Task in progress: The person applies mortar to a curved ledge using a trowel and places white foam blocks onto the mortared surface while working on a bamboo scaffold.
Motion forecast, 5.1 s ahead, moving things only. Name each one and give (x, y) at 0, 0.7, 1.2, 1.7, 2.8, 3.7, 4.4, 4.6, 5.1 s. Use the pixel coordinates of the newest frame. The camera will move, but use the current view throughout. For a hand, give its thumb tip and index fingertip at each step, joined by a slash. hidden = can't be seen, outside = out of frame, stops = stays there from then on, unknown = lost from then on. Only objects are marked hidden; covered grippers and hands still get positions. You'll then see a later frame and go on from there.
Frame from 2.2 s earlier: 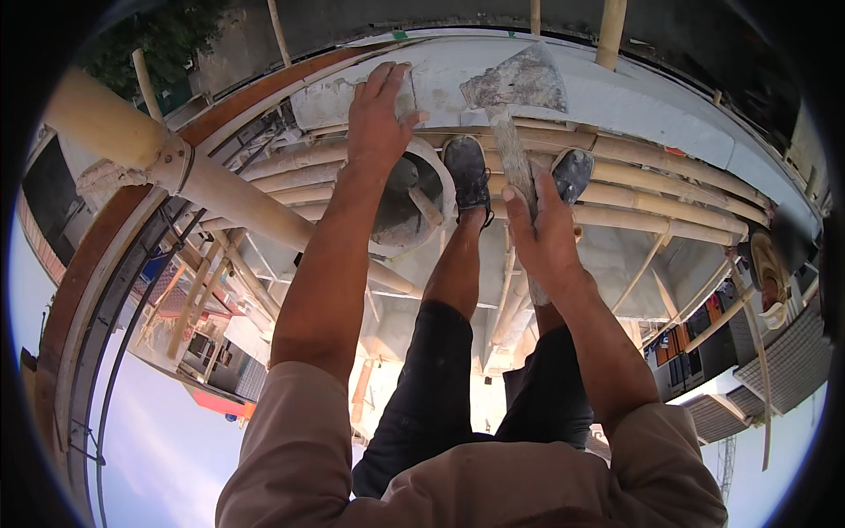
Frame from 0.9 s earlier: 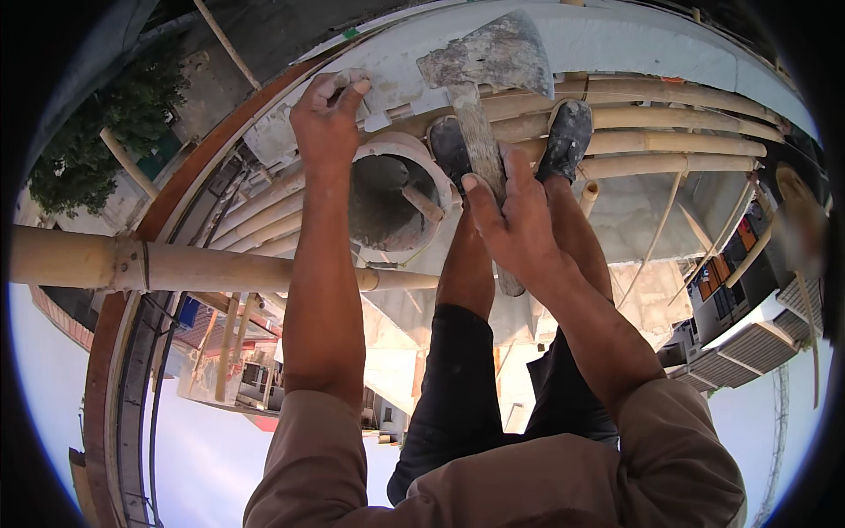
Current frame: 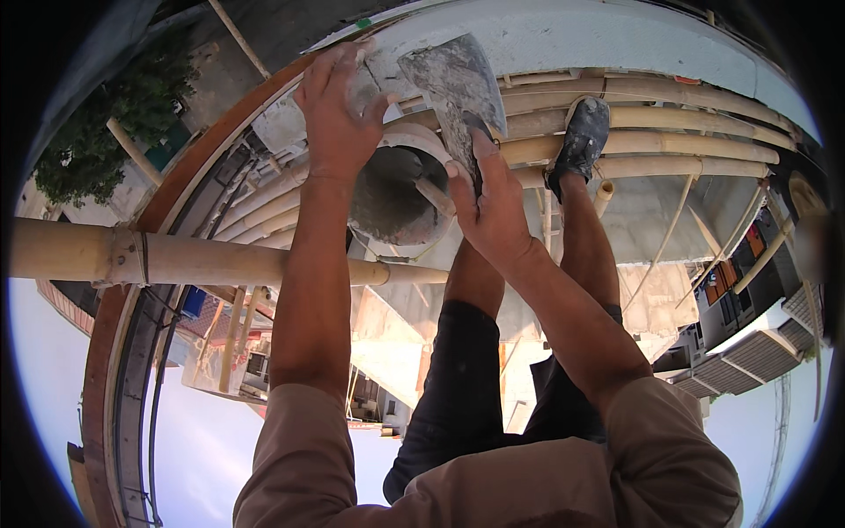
mortar-stained hatchet: (458, 112) (434, 110) (443, 118) (510, 134) (622, 139) stops
white mortar bucket: (400, 193) (400, 193) (400, 193) (400, 193) (409, 186) (460, 184) (458, 175) (459, 166) (462, 179)
wooden-handled trowel: (421, 183) (421, 183) (421, 183) (421, 183) (421, 183) (455, 168) (481, 199) (453, 189) (288, 116)
left hand: (387, 93)/(369, 50) (405, 100)/(369, 49) (400, 100)/(366, 45) (362, 103)/(302, 63) (434, 225)/(435, 218) (448, 256)/(440, 243) (451, 255)/(436, 237) (449, 248)/(432, 230) (460, 251)/(450, 235)
right hand: (454, 171)/(472, 133) (429, 157)/(449, 143) (425, 155)/(449, 140) (500, 193)/(515, 160) (490, 185)/(470, 170) (504, 171)/(492, 157) (526, 207)/(520, 188) (520, 211)/(512, 184) (354, 129)/(342, 107)

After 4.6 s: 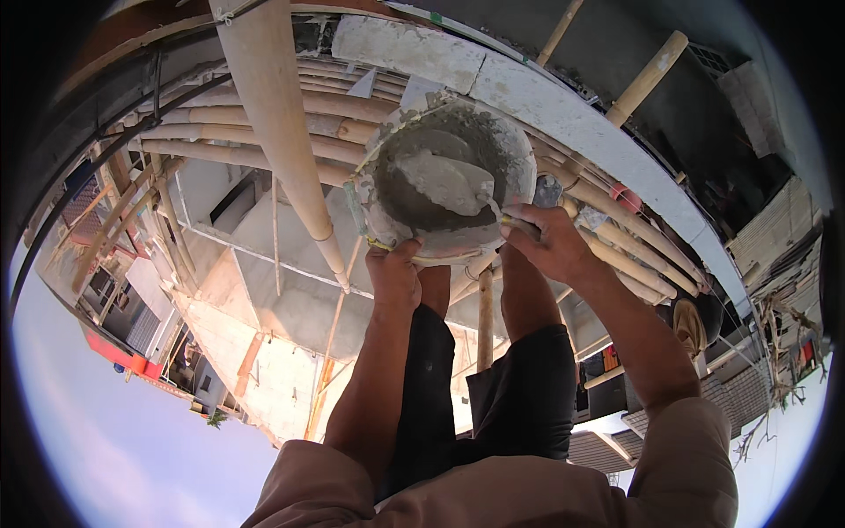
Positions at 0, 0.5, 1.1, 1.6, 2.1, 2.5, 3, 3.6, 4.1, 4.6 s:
wooden-handled trowel: (462, 189) (391, 42) (392, 39) (484, 82) (431, 39) (414, 55) (488, 78) (440, 159) (438, 214) (510, 95)
left hand: (417, 235)/(404, 214) (417, 244)/(409, 227) (423, 240)/(413, 225) (420, 241)/(407, 223) (419, 242)/(408, 227) (420, 239)/(406, 224) (418, 239)/(404, 222) (417, 243)/(408, 228) (411, 248)/(401, 231) (414, 247)/(401, 226)
right hand: (506, 232)/(505, 211) (436, 95)/(440, 72) (431, 56)/(446, 51) (533, 106)/(534, 106) (477, 45)/(484, 34) (450, 63)/(461, 57) (537, 87)/(542, 78) (490, 194)/(486, 179) (484, 239)/(482, 227) (557, 149)/(559, 127)

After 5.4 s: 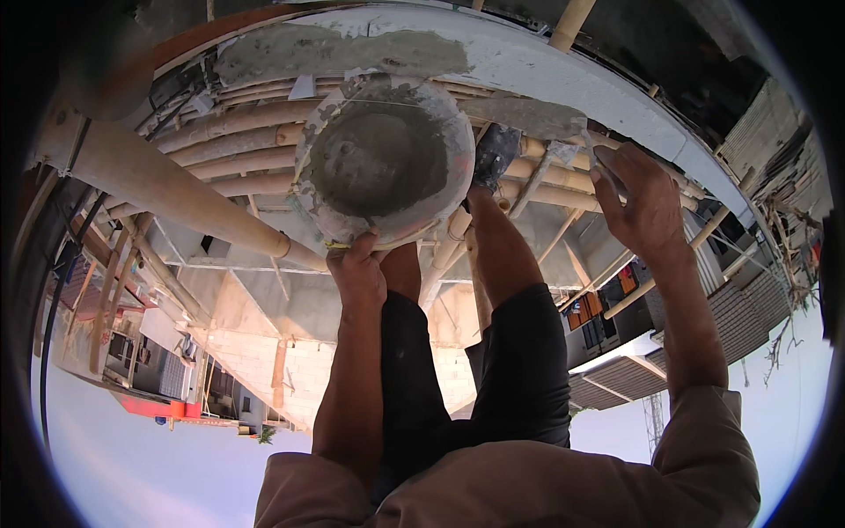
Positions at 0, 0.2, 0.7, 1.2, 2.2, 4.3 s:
white mortar bucket: (384, 162) (389, 162) (414, 170) (403, 171) (366, 169) (353, 165)
wooden-handled trowel: (541, 121) (421, 155) (405, 200) (548, 73) (477, 108) (374, 82)
left hand: (374, 232)/(361, 216) (379, 231)/(366, 215) (381, 239)/(373, 225) (379, 240)/(364, 219) (342, 240)/(323, 212) (331, 233)/(317, 211)
right hand: (599, 177)/(601, 158) (484, 184)/(484, 172) (451, 216)/(452, 210) (592, 145)/(600, 125) (476, 172)/(464, 174) (397, 143)/(379, 149)

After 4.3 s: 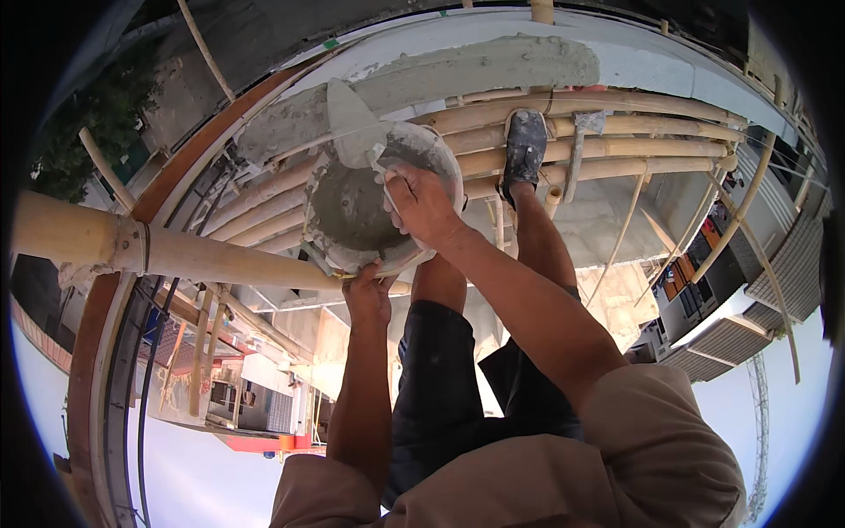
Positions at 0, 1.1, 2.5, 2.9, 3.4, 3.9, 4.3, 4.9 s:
white mortar bucket: (380, 201) (394, 199) (397, 197) (393, 193) (394, 193) (407, 188) (463, 173) (631, 176)
wooden-handled trowel: (358, 132) (305, 63) (581, 169) (611, 98) (525, 113) (539, 104) (534, 152) (613, 178)
left hand: (375, 264)/(362, 247) (391, 262)/(377, 246) (382, 265)/(368, 245) (373, 261)/(361, 242) (366, 257)/(355, 240) (364, 248)/(348, 227) (394, 225)/(371, 186) (593, 158)/(588, 141)
right hand: (395, 177)/(386, 186) (348, 51)/(346, 46) (621, 227)/(624, 218) (621, 152)/(615, 155) (562, 173)/(568, 160) (561, 164)/(545, 167) (565, 220)/(565, 217) (639, 245)/(645, 248)

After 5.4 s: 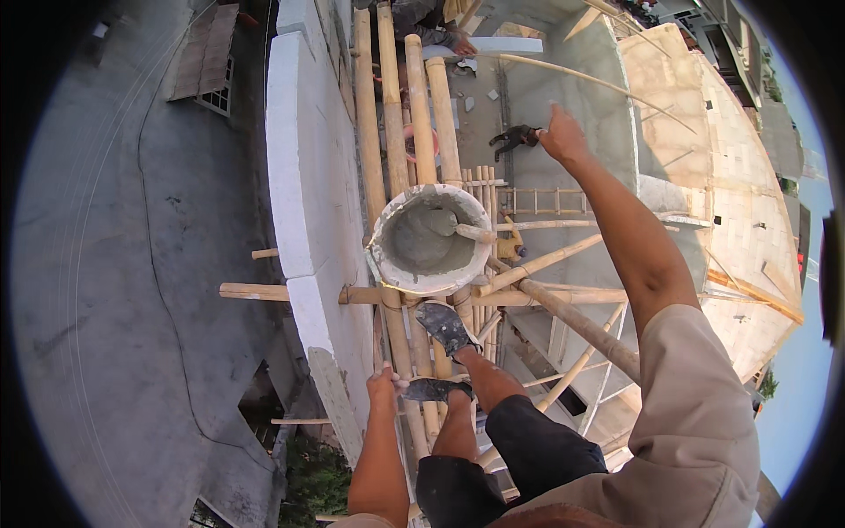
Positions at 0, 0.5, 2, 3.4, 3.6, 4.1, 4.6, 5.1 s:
white foam block: (504, 45) (504, 45) (775, 206) (321, 419) (327, 408) (336, 406) (341, 410) (340, 412)
left hand: (387, 362)/(393, 374) (411, 485)/(409, 473) (481, 405)/(469, 374) (353, 492)/(321, 492) (355, 482)/(325, 482) (360, 480)/(332, 476) stops
right hand: (540, 131)/(553, 103) (607, 128)/(631, 111) unknown

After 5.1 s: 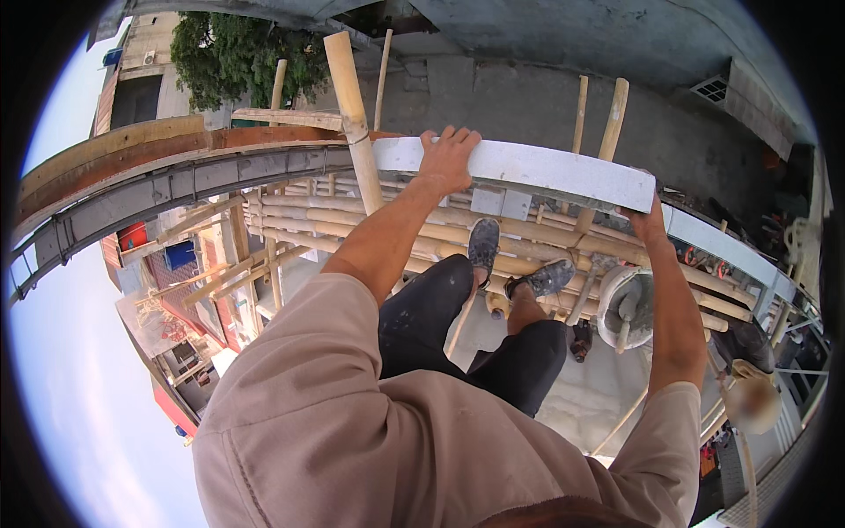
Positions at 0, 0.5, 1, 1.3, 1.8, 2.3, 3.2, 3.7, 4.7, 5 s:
mortar-stained hatchet: hidden hidden hidden hidden hidden (570, 297) (519, 376) (515, 405) (514, 389) (523, 371)
white foam block: (524, 165) (536, 161) (669, 250) (602, 279) (535, 246) (527, 251) (551, 310) (564, 311) stops
left hand: (459, 169)/(476, 142) (469, 159)/(484, 128) (556, 227)/(583, 180) (514, 285)/(539, 232) (482, 264)/(492, 221) (506, 252)/(505, 222) (566, 271)/(553, 272) (576, 265)/(567, 269) (578, 272)/(569, 273) (576, 272)/(567, 271)
right hand: (647, 176)/(632, 171) (657, 189)/(655, 174) (707, 302)/(741, 273) (628, 368)/(624, 372) (571, 288)/(585, 288) (557, 314)/(563, 316) (488, 404)/(502, 399) (484, 417)/(508, 413) (482, 404)/(511, 398) (493, 399)/(516, 398)

